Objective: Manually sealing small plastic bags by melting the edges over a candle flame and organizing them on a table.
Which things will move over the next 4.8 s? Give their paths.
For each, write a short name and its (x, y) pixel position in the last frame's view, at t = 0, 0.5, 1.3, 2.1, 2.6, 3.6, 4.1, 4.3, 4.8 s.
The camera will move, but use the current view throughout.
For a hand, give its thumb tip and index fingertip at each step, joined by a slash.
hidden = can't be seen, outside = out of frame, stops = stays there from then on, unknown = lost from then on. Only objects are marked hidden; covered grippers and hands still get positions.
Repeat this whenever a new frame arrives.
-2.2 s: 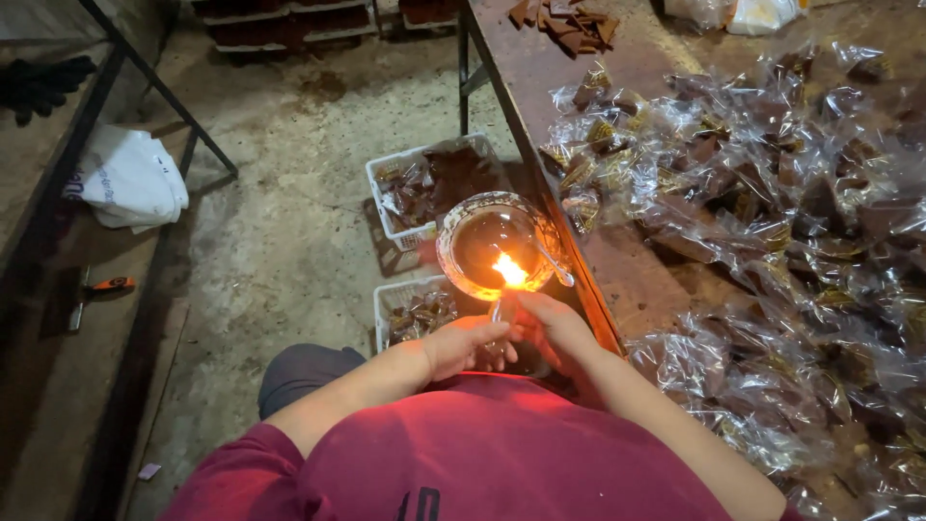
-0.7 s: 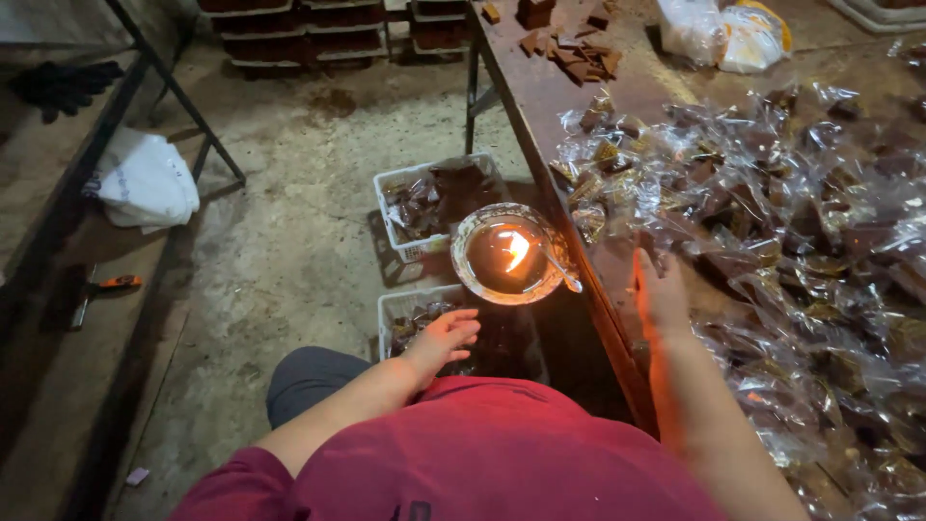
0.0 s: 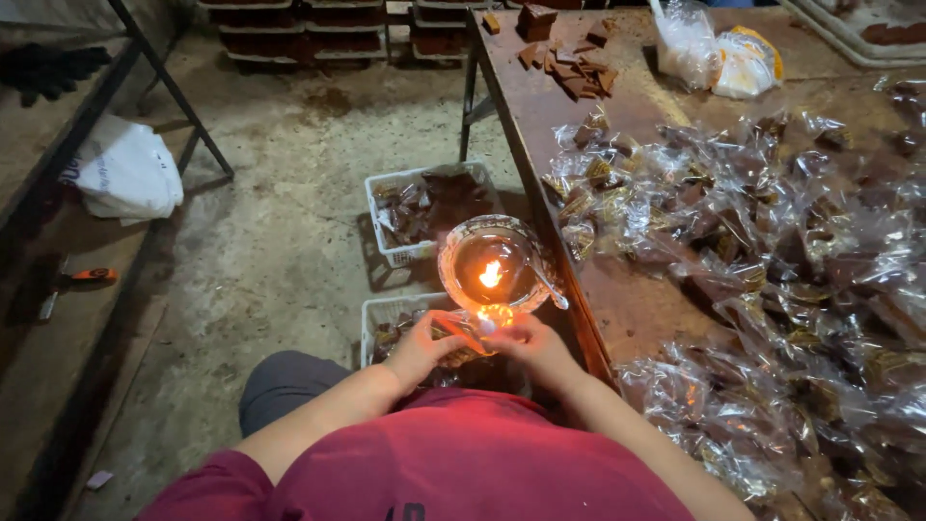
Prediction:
small clear bag with brown sweet: (482, 329) (481, 342) (485, 350) (479, 323) (491, 346) hidden hidden hidden hidden
heap of clear bags with brown sweets: (861, 275) (861, 275) (861, 275) (861, 275) (861, 275) outside (832, 299) (786, 280) (687, 281)
left hand: (466, 338)/(455, 318) (465, 333)/(466, 334) (499, 374)/(486, 343) (488, 327)/(492, 342) (484, 353)/(478, 332) unknown
right hand: (486, 344)/(495, 339) (521, 311)/(535, 288) (499, 316)/(504, 324) (551, 292)/(545, 287) (496, 323)/(493, 328) (882, 287)/outside (853, 290)/(890, 311) (819, 274)/(833, 293) (716, 271)/(736, 274)

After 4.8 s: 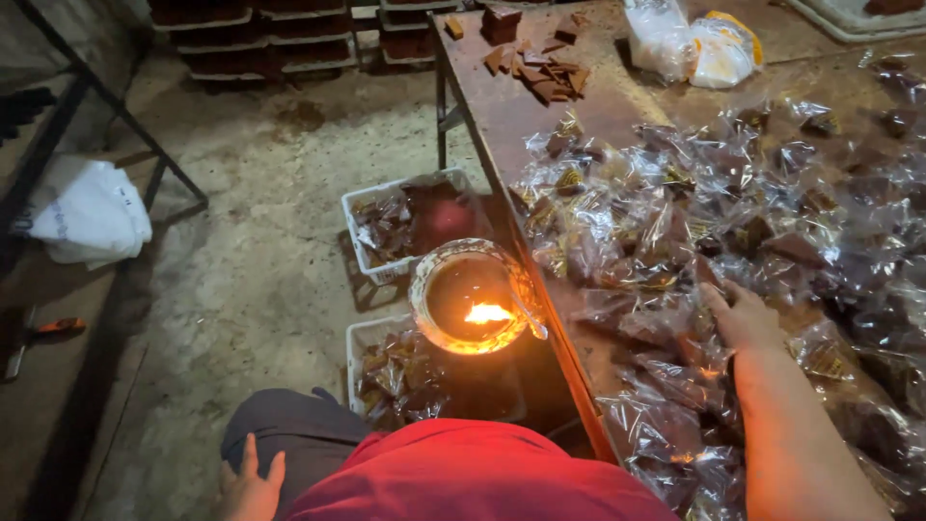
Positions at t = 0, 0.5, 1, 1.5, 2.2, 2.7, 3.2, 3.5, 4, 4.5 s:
heap of clear bags with brown sweets: (673, 297) (649, 310) (648, 332) stops
small clear bag with brown sweet: hidden hidden (709, 271) (584, 304) (469, 380) (484, 376) (472, 356) (461, 355) (474, 382) (449, 388)
left hand: (279, 448)/(246, 443) (283, 423)/(232, 412) (277, 424)/(231, 416) (387, 338)/(417, 367) (463, 357)/(458, 356) (509, 404)/(491, 380) (479, 367)/(484, 373) (466, 343)/(471, 356) (481, 387)/(474, 349) (448, 366)/(439, 359)
right hand: (703, 285)/(725, 283) (693, 290)/(708, 281) (698, 266)/(700, 259) (608, 308)/(595, 308) (467, 387)/(478, 349) (535, 328)/(528, 327) (553, 317)/(541, 314) (541, 320)/(531, 319) (494, 354)/(493, 364) (561, 321)/(568, 316)

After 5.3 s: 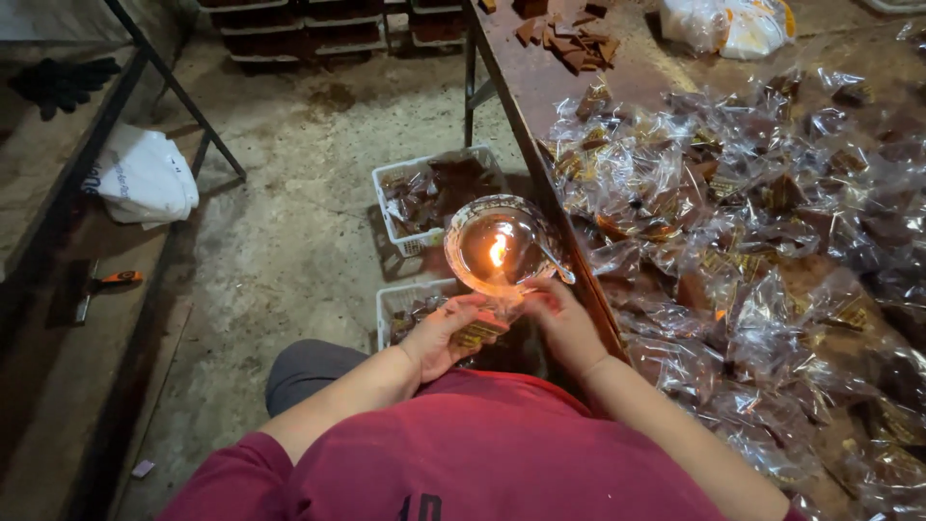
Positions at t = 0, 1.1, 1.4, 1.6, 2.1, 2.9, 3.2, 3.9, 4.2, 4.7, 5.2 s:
small clear bag with brown sweet: (485, 321) (503, 329) (496, 300) (498, 297) (493, 309) hidden hidden hidden hidden hidden hidden
small clear bag with brown sweet: hidden hidden hidden hidden (616, 261) (611, 262) (490, 316) (487, 325) (494, 330) (507, 317) (490, 301)
left hand: (476, 310)/(482, 300) (519, 349)/(503, 333) (503, 301)/(506, 315) (502, 301)/(507, 317) (499, 320)/(477, 279) (482, 320)/(475, 311) (486, 316)/(492, 306) (489, 320)/(476, 320) (513, 361)/(503, 328) (513, 341)/(504, 344) (495, 302)/(499, 315)
right hand: (521, 302)/(521, 284) (522, 322)/(527, 311) (559, 276)/(556, 278) (548, 284)/(544, 282) (514, 317)/(512, 328) (615, 256)/(623, 260) (513, 318)/(512, 313) (508, 317)/(518, 320) (515, 305)/(519, 319) (561, 268)/(547, 266) (541, 282)/(538, 272)

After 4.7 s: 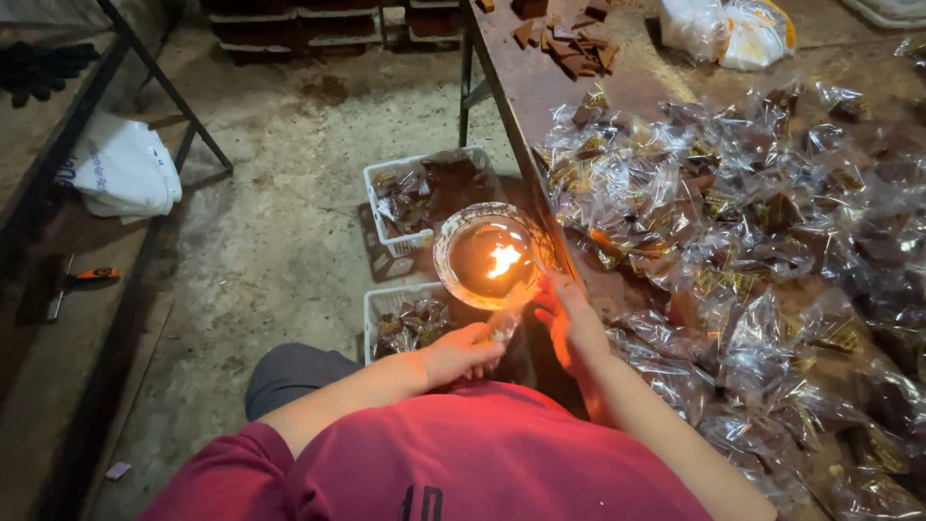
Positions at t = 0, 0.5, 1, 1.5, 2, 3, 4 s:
small clear bag with brown sweet: (499, 327) (483, 309) (487, 327) hidden hidden hidden hidden
small clear bag with brown sweet: hidden hidden (683, 306) (679, 284) (500, 338) (487, 335) (486, 324)
left hand: (505, 351)/(495, 353) (487, 310)/(492, 323) (490, 337)/(476, 295) (462, 323)/(427, 306) (476, 317)/(501, 336) (505, 368)/(499, 321) (482, 331)/(478, 311)
right hand: (557, 278)/(543, 275) (536, 291)/(533, 280) (498, 344)/(502, 343) (650, 286)/(690, 260) (530, 317)/(512, 307) (501, 315)/(502, 324) (506, 310)/(506, 317)

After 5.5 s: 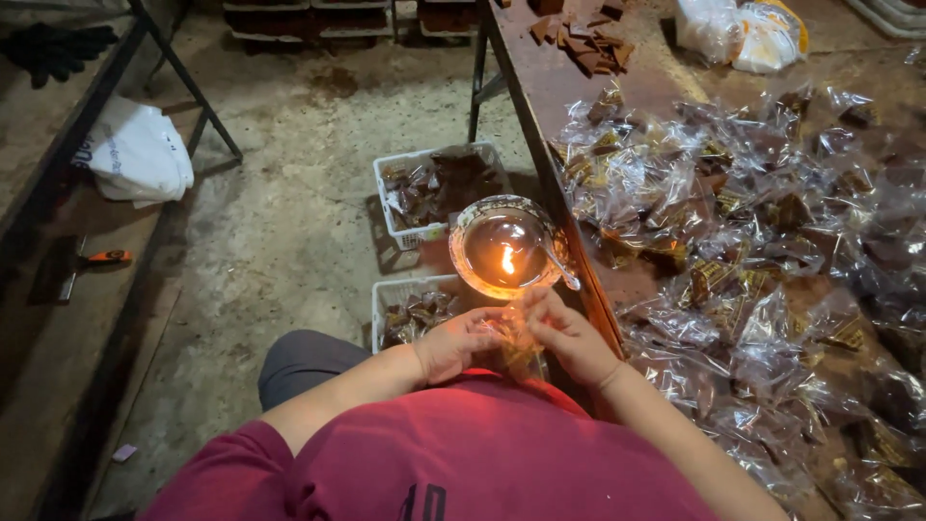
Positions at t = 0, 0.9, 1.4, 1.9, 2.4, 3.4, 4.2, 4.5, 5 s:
small clear bag with brown sweet: (517, 339) (503, 336) (500, 327) (496, 322) (502, 326) (506, 329) (512, 309) (502, 318) hidden
small clear bag with brown sweet: hidden hidden hidden hidden hidden hidden hidden (665, 324) (648, 318)
left hand: (502, 343)/(509, 313) (508, 334)/(475, 265) (499, 321)/(486, 285) (481, 287)/(499, 291) (491, 314)/(485, 315) (517, 350)/(511, 344) (512, 333)/(508, 339) (500, 324)/(484, 286) (468, 312)/(435, 302)
right hand: (527, 318)/(530, 322) (514, 327)/(512, 316) (530, 305)/(531, 307) (510, 310)/(499, 307) (537, 294)/(557, 256) (532, 292)/(529, 273) (536, 288)/(527, 289) (504, 314)/(503, 321) (637, 319)/(641, 295)

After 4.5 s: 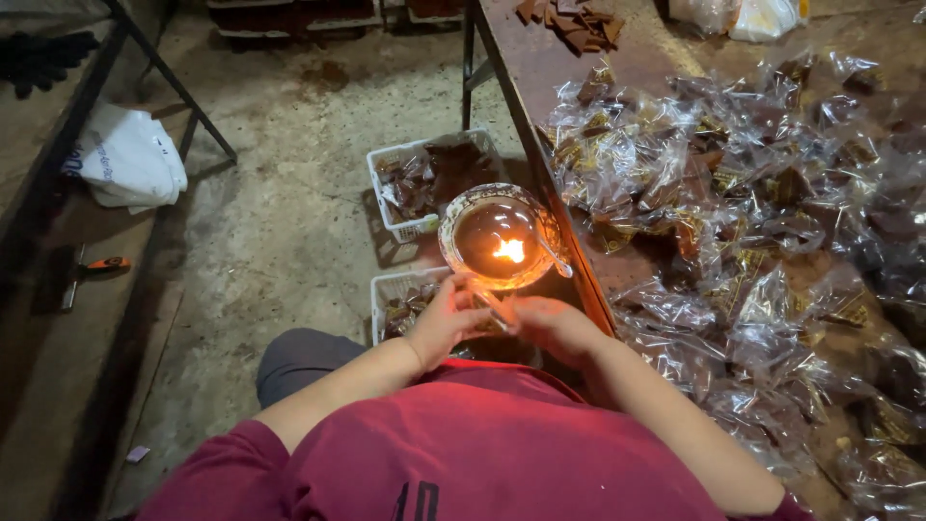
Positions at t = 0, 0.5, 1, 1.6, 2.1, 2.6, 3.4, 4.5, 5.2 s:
small clear bag with brown sweet: (658, 304) (644, 298) (486, 324) (490, 314) (493, 323) (495, 325) (499, 310) hidden hidden
small clear bag with brown sweet: hidden hidden hidden hidden hidden hidden hidden (667, 245) (478, 316)
left hand: (493, 311)/(475, 274) (461, 301)/(429, 292) (497, 340)/(496, 300) (489, 316)/(481, 293) (492, 320)/(488, 317) (506, 341)/(497, 296) (510, 337)/(507, 331) (471, 312)/(465, 303) (467, 302)/(460, 278)
right hand: (495, 302)/(494, 308) (634, 300)/(638, 275) (497, 329)/(500, 307) (515, 287)/(521, 251) (523, 286)/(527, 255) (498, 298)/(505, 311) (508, 288)/(506, 288) (691, 244)/(691, 243) (503, 311)/(508, 314)

